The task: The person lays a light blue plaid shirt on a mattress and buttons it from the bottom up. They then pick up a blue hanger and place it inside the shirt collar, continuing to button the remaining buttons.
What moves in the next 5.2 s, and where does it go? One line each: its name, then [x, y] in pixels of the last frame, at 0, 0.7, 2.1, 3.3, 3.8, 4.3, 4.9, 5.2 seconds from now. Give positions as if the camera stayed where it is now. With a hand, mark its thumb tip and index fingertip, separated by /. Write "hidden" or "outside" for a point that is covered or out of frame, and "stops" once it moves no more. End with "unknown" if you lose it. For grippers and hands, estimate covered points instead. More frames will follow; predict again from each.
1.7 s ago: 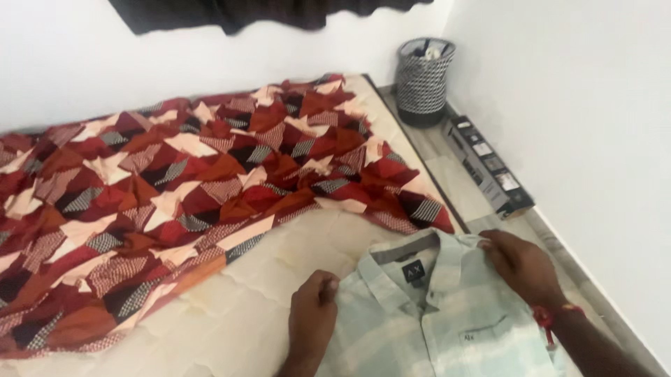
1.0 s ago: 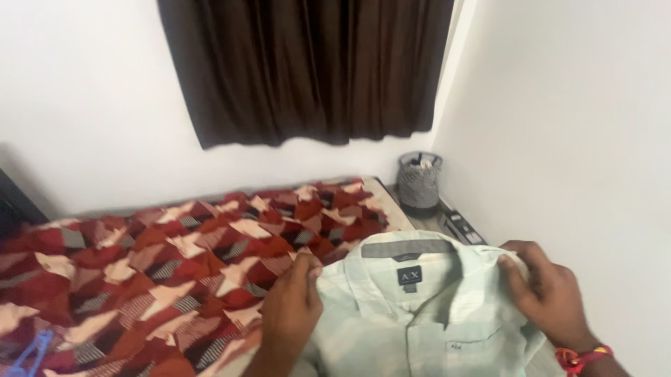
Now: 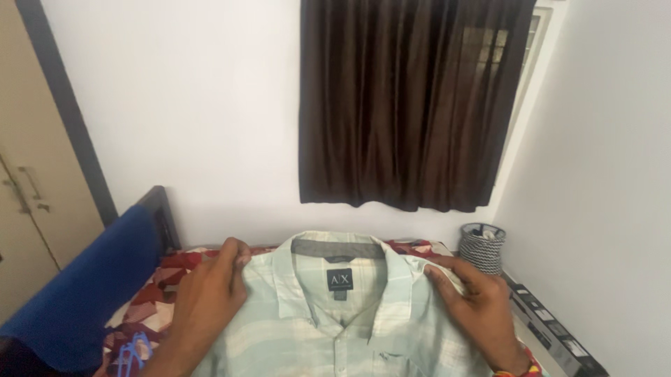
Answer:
light blue plaid shirt: [338, 340] [334, 348] outside outside outside outside outside outside
left hand: [238, 265]/[240, 258] [209, 306]/[207, 297] outside outside outside outside outside outside
right hand: [431, 274]/[431, 259] [405, 286]/[405, 269] outside outside outside outside outside outside

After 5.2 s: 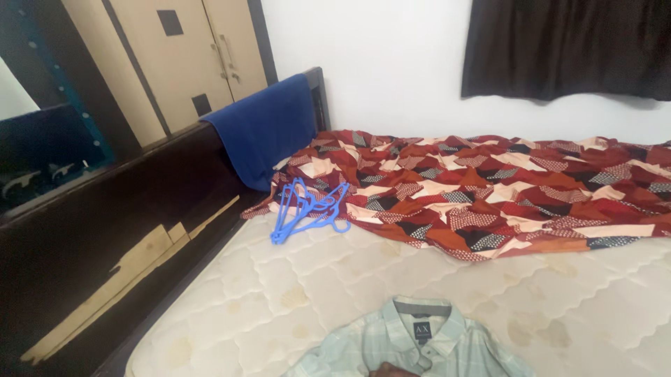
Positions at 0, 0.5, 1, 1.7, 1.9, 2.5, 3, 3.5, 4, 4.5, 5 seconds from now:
light blue plaid shirt: [414, 354] [414, 355] [416, 362] [412, 374] [415, 372] [410, 333] stops
bunch of blue plastic hangers: [306, 208] [306, 208] [306, 208] [306, 208] [306, 208] [306, 208] [306, 208] [306, 208] [315, 208] [272, 240] [252, 268]
left hand: outside/[413, 374] outside outside [420, 375]/[412, 365] [410, 361]/[403, 349] [324, 270]/[317, 252] [295, 272]/[280, 245] [301, 252]/[288, 226] [295, 238]/[297, 233] [257, 288]/[258, 283] [224, 329]/[232, 306]
right hand: [372, 355]/[372, 352] [376, 360]/[377, 355] [425, 368]/[429, 362] outside [428, 373]/[443, 375] [406, 345]/[428, 330] [314, 290]/[320, 260] [316, 289]/[324, 272] [319, 289]/[327, 275] [324, 310]/[328, 295] [325, 335]/[329, 305]

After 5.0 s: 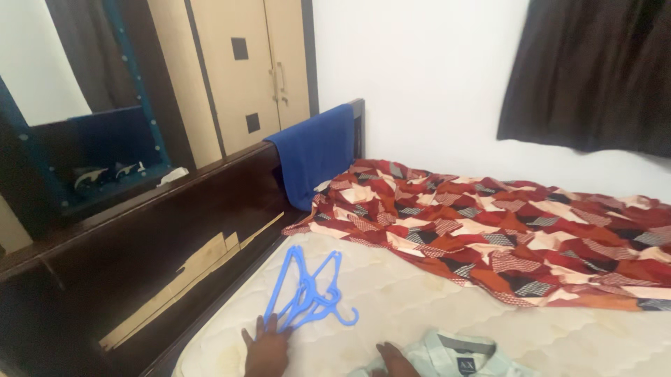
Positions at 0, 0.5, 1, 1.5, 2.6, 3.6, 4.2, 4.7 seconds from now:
light blue plaid shirt: [456, 362] [456, 362] [456, 362] outside outside outside outside outside
bunch of blue plastic hangers: [306, 293] [296, 310] stops
left hand: [283, 348]/[289, 327] outside/[399, 358] outside outside outside outside outside outside
right hand: [370, 367]/[374, 338] outside/[428, 366] outside outside outside outside outside outside

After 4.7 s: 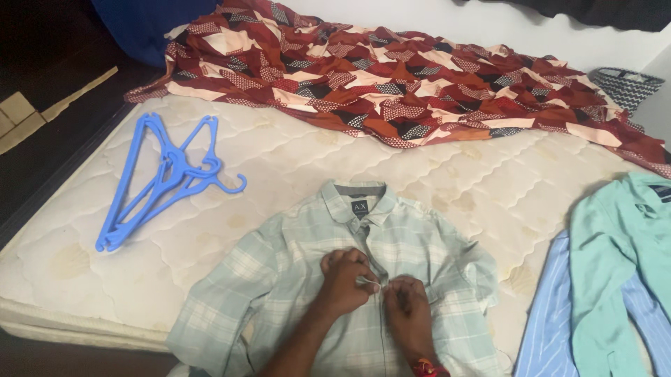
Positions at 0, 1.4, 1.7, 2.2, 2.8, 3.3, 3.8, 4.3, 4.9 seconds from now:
light blue plaid shirt: [359, 301] [365, 304] [365, 306] [366, 308] [369, 310] [374, 317] [379, 322] [376, 317] [373, 320]
left hand: [377, 292]/[376, 284] [382, 299]/[378, 289] [383, 297]/[378, 288] [380, 290]/[378, 285] [384, 292]/[381, 276] [382, 335]/[387, 332] [393, 348]/[391, 336] [389, 343]/[394, 336] [394, 346]/[396, 342]
right hand: [388, 291]/[388, 290] [388, 292]/[388, 292] [389, 293]/[389, 290] [402, 291]/[402, 289] [390, 324]/[403, 313] [395, 342]/[402, 340] [402, 346]/[404, 341] [404, 340]/[401, 338] [400, 340]/[395, 339]

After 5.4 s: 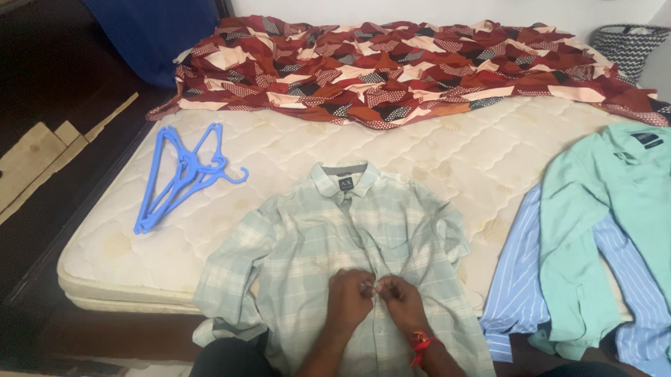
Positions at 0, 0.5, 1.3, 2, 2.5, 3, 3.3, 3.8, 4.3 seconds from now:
light blue plaid shirt: [354, 272] [355, 272] [355, 273] [358, 277] [357, 261] [359, 236] [358, 226] [359, 264] [359, 266]
left hand: [372, 290]/[374, 284] [366, 287]/[369, 281] [368, 283]/[369, 278] [319, 239]/[315, 229] [277, 207]/[264, 197] [273, 174]/[266, 169] [269, 153]/[264, 145] [329, 218]/[327, 208] [356, 257]/[356, 241]
right hand: [379, 287]/[377, 287] [378, 289]/[376, 286] [377, 287]/[378, 286] [401, 245]/[411, 242] [422, 197]/[434, 180] [424, 166]/[427, 162] [421, 144]/[427, 136] [381, 206]/[389, 203] [362, 255]/[375, 243]

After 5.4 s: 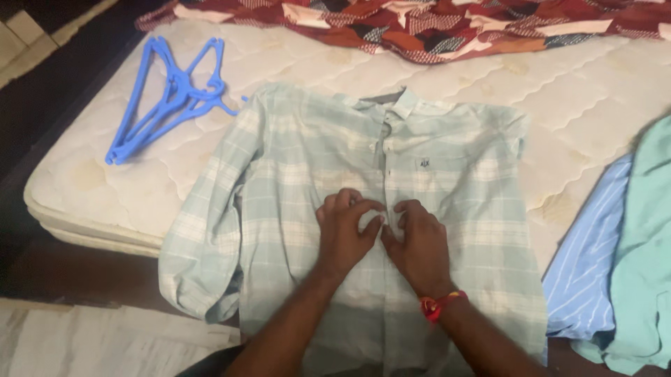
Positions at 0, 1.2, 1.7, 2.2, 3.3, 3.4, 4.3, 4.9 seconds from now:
light blue plaid shirt: [372, 228] [377, 217] stops
left hand: [381, 221]/[381, 211] [392, 265]/[385, 260] [386, 259]/[386, 256] [384, 257]/[386, 256] [385, 255]/[387, 252] [384, 254]/[387, 252] [390, 271]/[382, 258] [373, 311]/[377, 309]
right hand: [384, 228]/[398, 212] [402, 264]/[400, 263] [400, 262]/[396, 260] [395, 258]/[394, 257] [397, 256]/[399, 256] [401, 254]/[400, 256] [405, 269]/[414, 277] [393, 317]/[399, 314]

